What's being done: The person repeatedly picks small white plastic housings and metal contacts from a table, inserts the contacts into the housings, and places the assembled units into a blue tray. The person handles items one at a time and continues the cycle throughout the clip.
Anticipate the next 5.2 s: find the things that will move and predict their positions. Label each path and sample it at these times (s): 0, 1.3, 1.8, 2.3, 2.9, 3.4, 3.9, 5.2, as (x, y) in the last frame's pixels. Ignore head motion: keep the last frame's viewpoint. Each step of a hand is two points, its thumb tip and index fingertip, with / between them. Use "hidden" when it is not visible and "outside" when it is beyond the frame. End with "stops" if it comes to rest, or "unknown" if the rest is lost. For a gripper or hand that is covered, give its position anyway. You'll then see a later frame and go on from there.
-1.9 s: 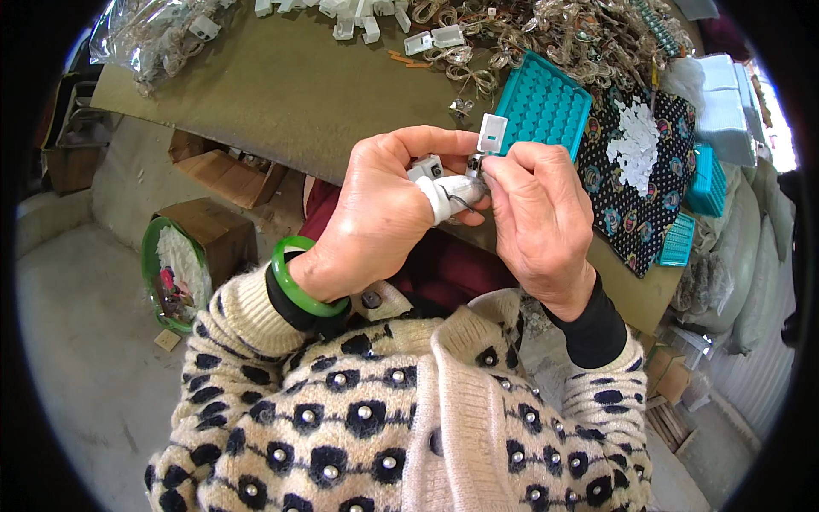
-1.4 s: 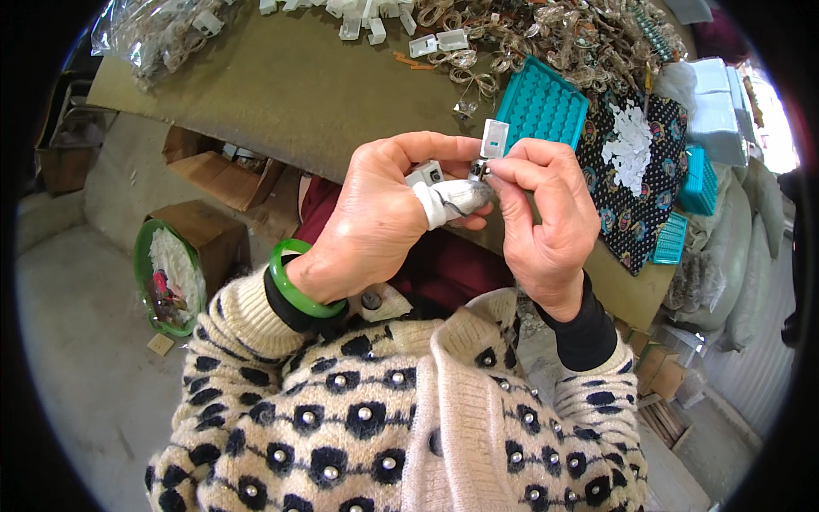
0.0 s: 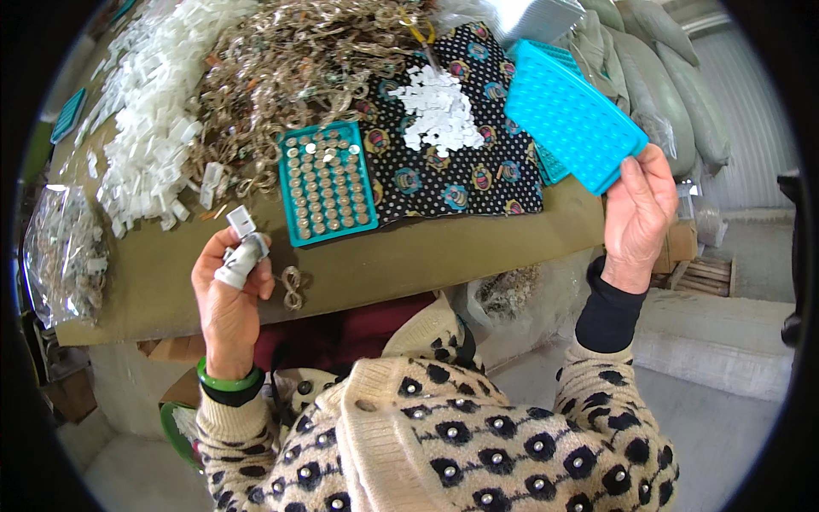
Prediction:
white hinged plastic housing with wire coil: (248, 233) (255, 245) (265, 234) (270, 232) (284, 244) (293, 247) (287, 264) (292, 268)
empty blue plastic tray: (576, 122) (543, 70) stops
small silver button cell: hidden (334, 156) (328, 156) (238, 260) (242, 284) hidden hidden hidden
left hand: (245, 244)/(245, 229) (251, 261)/(255, 247) (250, 264)/(266, 226) (250, 262)/(262, 227) (267, 264)/(275, 242) (280, 268)/(282, 254) (255, 280)/(271, 252) (265, 275)/(275, 255)
right hand: (627, 158)/(625, 140) (488, 131)/(484, 129) (373, 146)/(365, 139) (307, 230)/(300, 221) (298, 252)/(292, 241) (295, 243)/(281, 201) (297, 238)/(281, 228) (459, 151)/(450, 141)

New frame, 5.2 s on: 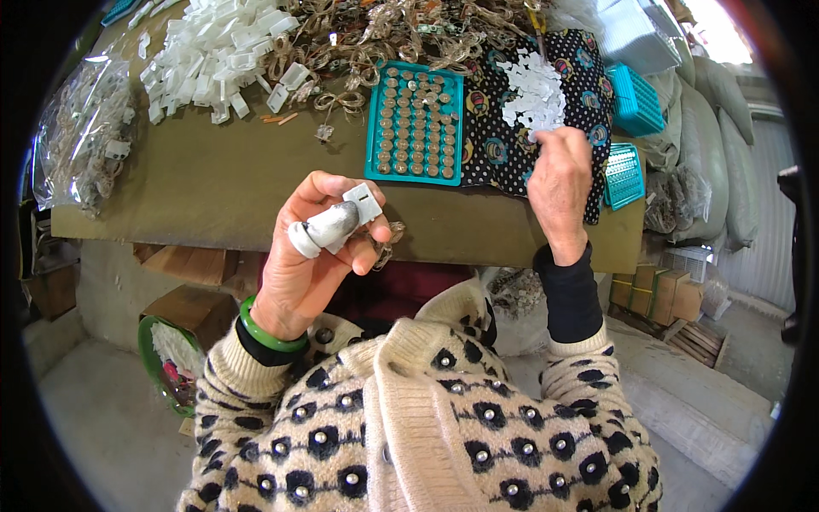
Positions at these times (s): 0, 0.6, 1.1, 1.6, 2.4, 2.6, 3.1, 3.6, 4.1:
white hinged plastic housing with wire coil: (362, 204) (372, 200) (374, 202) (358, 212) (362, 206) (367, 211) (189, 160) (65, 118) hidden
coiled wire with metal contact switch: (337, 106) (337, 106) (337, 106) (337, 106) (337, 106) (337, 106) (337, 106) (323, 104) (315, 130)
small white plastic tab: (534, 134) (500, 157) (440, 191) (374, 204) (376, 198) (378, 200) hidden hidden hidden
left hand: (329, 203)/(344, 183) (334, 200)/(355, 179) (332, 196)/(363, 173) (322, 213)/(351, 183) (331, 204)/(351, 189) (340, 203)/(360, 190) (203, 154)/(189, 139) (60, 136)/(64, 105) (268, 138)/(269, 114)
right hand: (546, 143)/(540, 131) (505, 162)/(506, 150) (450, 190)/(453, 185) (387, 199)/(385, 192) (388, 201)/(386, 192) (392, 199)/(387, 195) (363, 169)/(342, 154) (341, 137)/(323, 125) (329, 89)/(319, 80)

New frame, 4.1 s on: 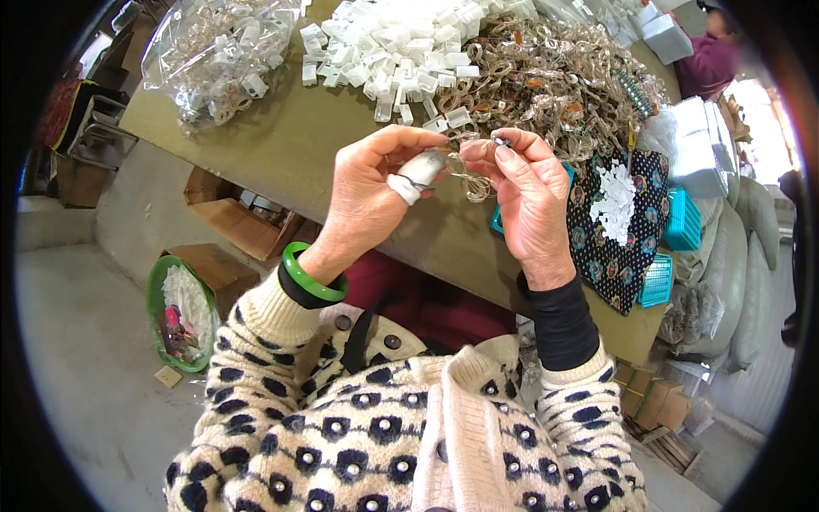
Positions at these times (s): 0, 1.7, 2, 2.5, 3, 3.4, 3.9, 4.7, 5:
white hinged plastic housing: (447, 122) (447, 122) (447, 122) (447, 122) (449, 125) (477, 172) (474, 209) stops
coiled wire with metal contact switch: (475, 173) (483, 225) (476, 227) (464, 232) (492, 240) (495, 221) (492, 239) (483, 245) (476, 240)
left hand: (434, 159)/(441, 140) (460, 216)/(468, 209) (444, 216)/(463, 218) (426, 206)/(453, 223) (432, 130)/(441, 114) (455, 174)/(460, 163) (477, 216)/(478, 172) (455, 230)/(462, 197) (458, 234)/(458, 201)
right hand: (500, 147)/(491, 134) (487, 230)/(493, 224) (485, 236)/(489, 234) (474, 235)/(478, 228) (499, 231)/(501, 224) (504, 221)/(512, 218) (498, 235)/(505, 230) (494, 228)/(497, 225) (483, 234)/(488, 228)

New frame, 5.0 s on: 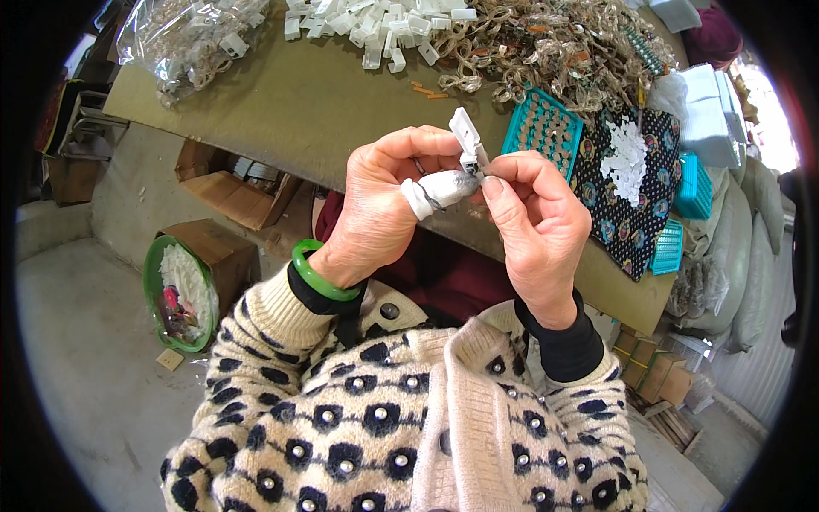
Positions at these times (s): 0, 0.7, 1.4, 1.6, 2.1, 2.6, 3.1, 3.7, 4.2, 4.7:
white hinged plastic housing: (471, 148) (487, 166) (480, 150) (486, 147) (472, 159) (466, 177) (491, 164) (486, 162) (483, 156) (489, 167)
coiled wire with metal contact switch: (479, 189) (480, 201) (481, 212) (505, 217) (450, 231) (465, 226) (469, 231) (468, 235) (465, 225) (468, 232)
small silver button cell: hidden hidden hidden hidden hidden hidden hidden hidden (564, 144) (489, 179)
left hand: (459, 182)/(457, 145) (479, 175)/(483, 154) (483, 176)/(484, 135) (470, 164)/(482, 142) (461, 171)/(473, 154) (461, 192)/(463, 178) (479, 182)/(486, 154) (477, 186)/(481, 155) (475, 181)/(480, 147) (488, 195)/(488, 166)
right hand: (487, 183)/(492, 176) (499, 183)/(508, 179) (497, 188)/(503, 181) (559, 170)/(561, 158) (572, 159)/(574, 152) (578, 138)/(578, 128) (577, 145)/(565, 136) (565, 147)/(568, 143) (569, 146)/(570, 139) (497, 187)/(502, 176)

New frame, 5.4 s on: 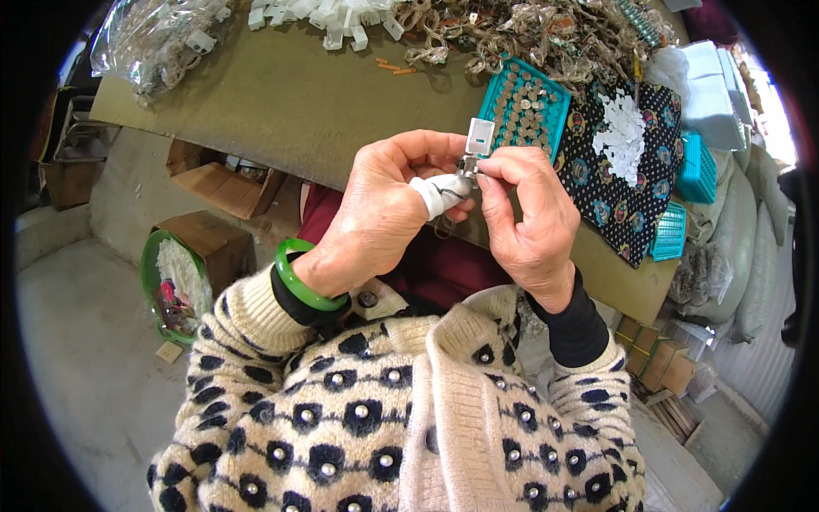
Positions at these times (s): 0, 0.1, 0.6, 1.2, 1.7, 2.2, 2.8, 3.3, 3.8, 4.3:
white hinged plastic housing: (475, 152) (476, 153) (481, 149) (476, 150) (481, 156) (484, 167) (467, 148) (470, 133) (473, 141) (491, 148)
coiled wire with metal contact switch: (444, 224) (444, 224) (450, 223) (452, 222) (447, 223) (450, 222) (455, 221) (464, 225) (471, 222) hidden
small silver button cell: hidden hidden hidden hidden hidden hidden (546, 116) (539, 118) (487, 151) hidden
left hand: (467, 180)/(473, 149) (469, 179)/(475, 151) (470, 175)/(475, 148) (458, 170)/(472, 144) (469, 177)/(475, 154) (473, 184)/(475, 168) (451, 154)/(467, 141) (441, 146)/(468, 124) (441, 155)/(463, 134) (462, 168)/(476, 144)
right hand: (484, 175)/(489, 162) (481, 176)/(487, 163) (491, 176)/(486, 165) (488, 187)/(488, 166) (494, 198)/(495, 180) (520, 174)/(519, 164) (559, 117)/(560, 110) (549, 128)/(549, 122) (491, 154)/(499, 142) (494, 167)/(504, 150)

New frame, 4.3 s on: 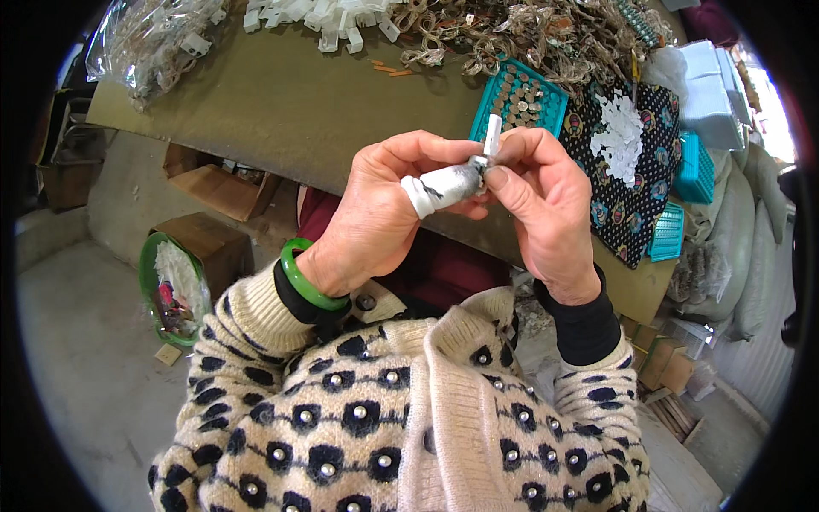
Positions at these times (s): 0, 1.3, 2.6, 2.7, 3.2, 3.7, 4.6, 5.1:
white hinged plastic housing: (488, 151) (463, 166) (458, 177) (462, 179) (474, 186) (469, 195) (433, 147) (424, 158)
coiled wire with metal contact switch: hidden (464, 213) (486, 209) (486, 209) hidden hidden (438, 213) (433, 214)
small white plastic tab: hidden hidden (614, 176) (611, 177) (579, 185) (489, 190) (438, 144) hidden
left hand: (458, 172)/(473, 148) (438, 170)/(447, 149) (428, 172)/(448, 155) (433, 174)/(454, 155) (446, 182)/(468, 158) (444, 185)/(462, 164) (404, 136)/(432, 120) (418, 143)/(429, 132)
right hand: (491, 171)/(501, 153) (471, 160)/(472, 142) (622, 192)/(618, 181) (614, 190)/(615, 180) (581, 186)/(587, 185) (488, 193)/(500, 188) (472, 87)/(463, 66) (507, 1)/(504, 10)

